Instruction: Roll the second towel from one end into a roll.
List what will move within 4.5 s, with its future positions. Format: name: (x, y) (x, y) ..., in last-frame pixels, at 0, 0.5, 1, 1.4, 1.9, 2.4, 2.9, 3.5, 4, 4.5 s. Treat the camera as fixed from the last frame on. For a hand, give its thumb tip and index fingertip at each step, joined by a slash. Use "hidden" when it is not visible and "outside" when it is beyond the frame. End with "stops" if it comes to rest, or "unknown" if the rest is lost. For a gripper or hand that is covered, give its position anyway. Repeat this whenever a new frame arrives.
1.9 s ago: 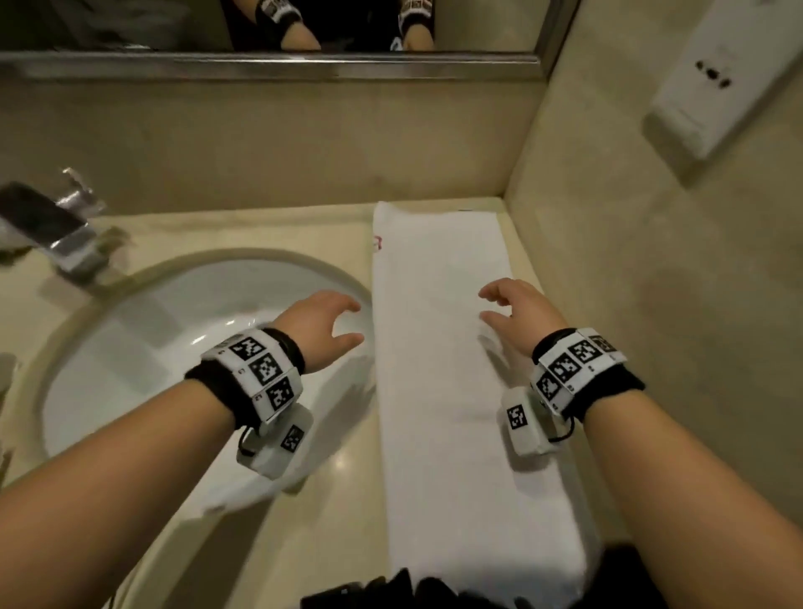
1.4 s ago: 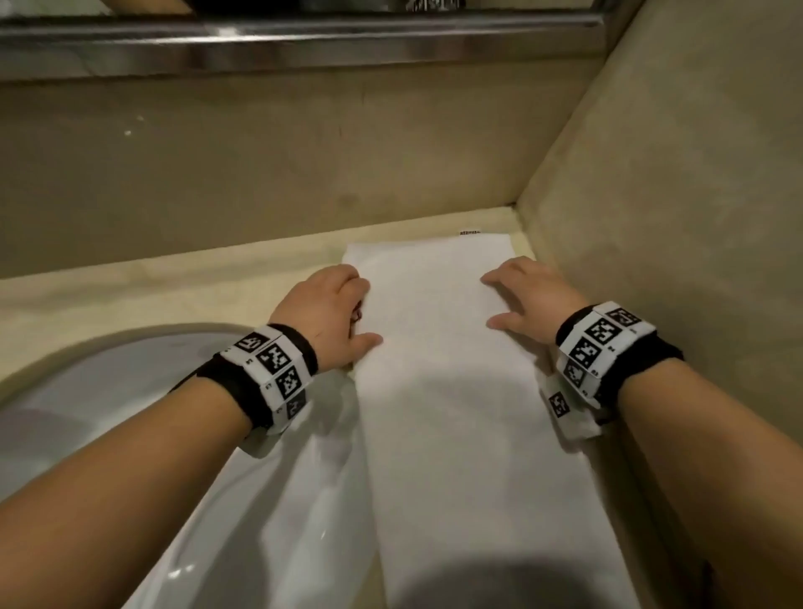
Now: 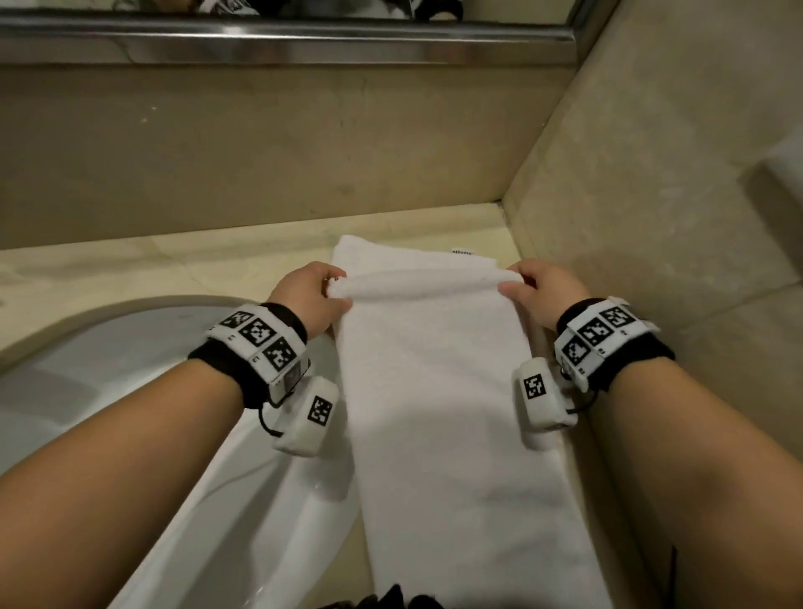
white hand towel with red logo: (452, 439) (454, 387) (442, 377) (431, 352) (448, 396) (467, 444) (474, 457) (456, 443) (452, 443) (450, 438)
left hand: (348, 295)/(342, 272) (341, 168)/(341, 172) (354, 232)/(350, 213) (338, 195)/(334, 188) (344, 290)/(337, 272) outside outside outside outside outside
right hand: (502, 281)/(502, 279) (533, 160)/(527, 172) (469, 226)/(472, 216) (473, 182)/(470, 184) (511, 222)/(512, 220) outside outside outside outside outside/(543, 572)

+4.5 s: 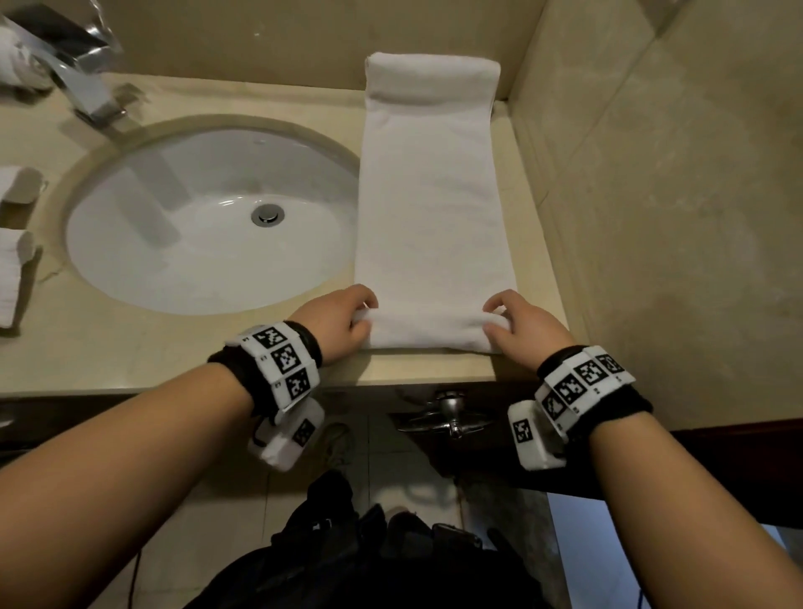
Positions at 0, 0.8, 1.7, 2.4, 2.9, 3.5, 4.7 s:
white hand towel with red logo: (432, 213) (432, 218) (428, 220) (431, 242) (435, 255) (428, 254) (445, 247)
left hand: (367, 318)/(372, 302) (377, 309)/(381, 291) (395, 319)/(396, 296) (405, 340)/(403, 305) (406, 352)/(406, 301) (410, 340)/(408, 309) (419, 275)/(421, 238)
right hand: (487, 324)/(485, 310) (474, 307)/(471, 293) (457, 324)/(451, 310) (457, 308)/(458, 311) (441, 327)/(453, 318) (445, 347)/(454, 305) (445, 273)/(454, 257)

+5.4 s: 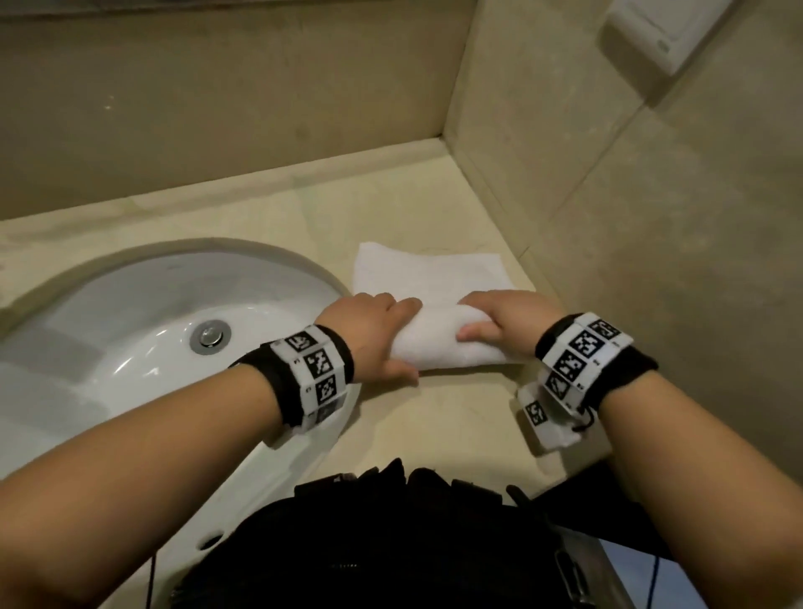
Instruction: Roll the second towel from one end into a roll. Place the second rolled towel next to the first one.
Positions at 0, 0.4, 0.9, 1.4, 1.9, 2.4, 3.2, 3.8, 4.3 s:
white hand towel with red logo: (437, 324) (433, 319) (435, 347) (430, 353) (431, 350) (235, 426) outside outside outside
left hand: (422, 373)/(419, 301) (425, 351)/(415, 285) (418, 374)/(414, 316) (403, 375)/(412, 329) (362, 386)/(375, 314) (114, 524)/(101, 422) outside outside outside
right hand: (452, 329)/(456, 309) (445, 329)/(440, 297) (445, 354)/(438, 320) (468, 381)/(466, 301) (490, 382)/(467, 320) (325, 447)/(274, 377) outside outside outside

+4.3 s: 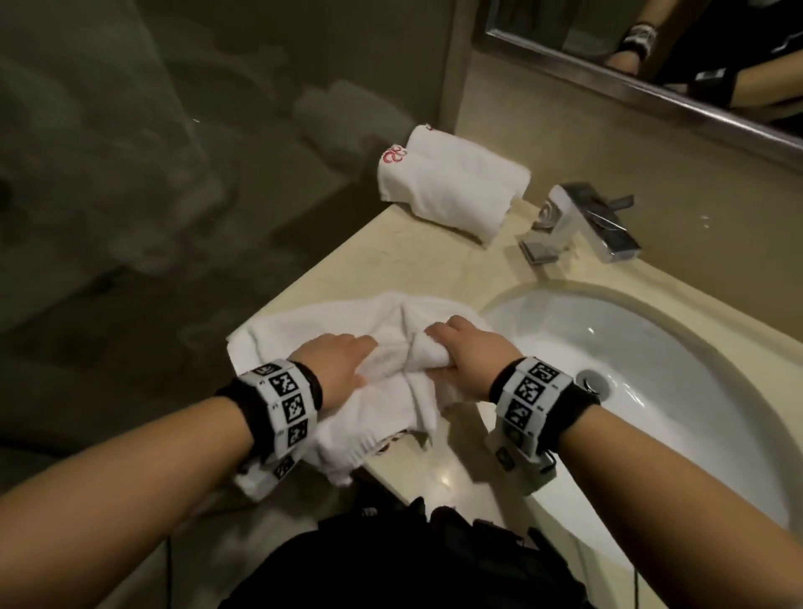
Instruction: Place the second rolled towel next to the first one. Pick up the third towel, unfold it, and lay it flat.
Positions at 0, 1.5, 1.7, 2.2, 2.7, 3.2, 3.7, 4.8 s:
white hand towel with red logo: (376, 370) outside outside outside outside (709, 517) (698, 523) outside
left hand: (369, 378)/(373, 342) outside outside outside outside (707, 284)/(696, 303) (723, 302)/(701, 285) outside
right hand: (427, 371)/(424, 336) outside outside outside outside outside outside outside

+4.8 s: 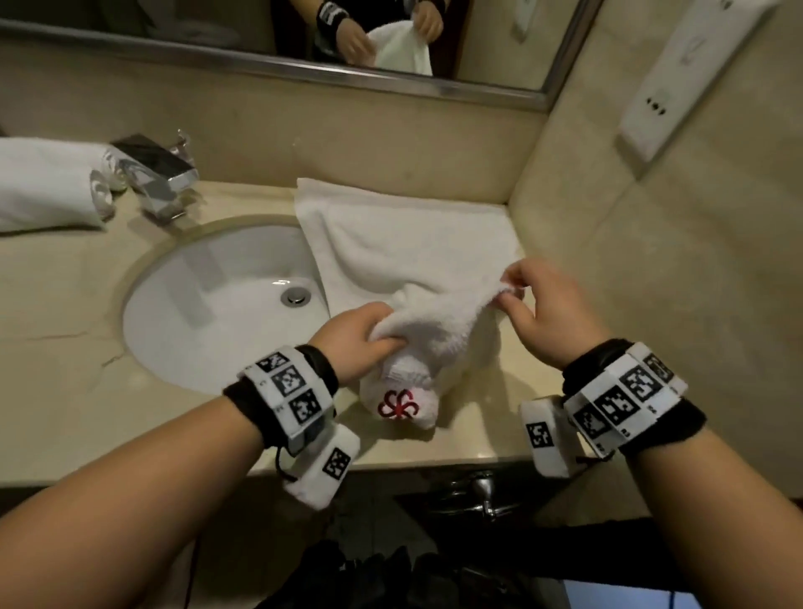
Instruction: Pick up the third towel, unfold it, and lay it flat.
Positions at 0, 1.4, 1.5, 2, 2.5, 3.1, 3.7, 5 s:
white hand towel with red logo: (420, 289) (424, 311) (421, 316) (419, 369) (413, 355) (422, 350) (404, 317) (422, 347)
left hand: (406, 337)/(405, 330) (390, 357)/(389, 357) (383, 357)/(379, 360) (321, 432)/(311, 433) (291, 456)/(289, 447) (307, 432)/(304, 433) (305, 241)/(306, 248) (299, 423)/(302, 419)
right hand: (494, 298)/(497, 278) (474, 376)/(507, 362) (503, 379)/(518, 365) (538, 529)/(523, 536) (534, 396)/(538, 405) (552, 380)/(559, 369) (502, 265)/(504, 261) (558, 410)/(561, 415)

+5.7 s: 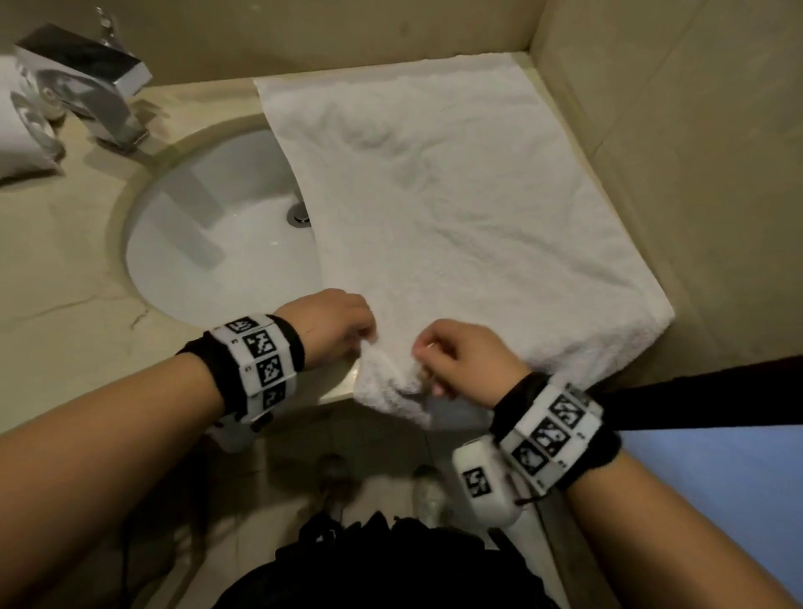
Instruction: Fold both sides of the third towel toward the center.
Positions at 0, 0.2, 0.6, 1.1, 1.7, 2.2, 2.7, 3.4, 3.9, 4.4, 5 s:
white hand towel with red logo: (458, 232) (442, 221) (439, 225) (433, 228) (443, 225) (521, 216) (495, 195) (466, 160) (497, 159) (488, 170) (486, 174)
left hand: (360, 338)/(376, 330) (371, 320)/(383, 311) (382, 331)/(393, 320) (388, 321)/(395, 298) (398, 259)/(401, 259) (570, 177)/(569, 181) (487, 190)/(499, 184) (308, 87)/(326, 88) (395, 15)/(400, 10) (410, 99)/(397, 82) (403, 67)/(400, 62)
right hand: (411, 349)/(413, 356) (351, 370)/(385, 350) (415, 357)/(418, 348) (512, 390)/(506, 378) (558, 440)/(560, 445) (760, 389)/(761, 388) (542, 218)/(544, 203) (425, 134)/(430, 139) (541, 104)/(548, 121) (519, 66)/(519, 73) (529, 80)/(535, 97)

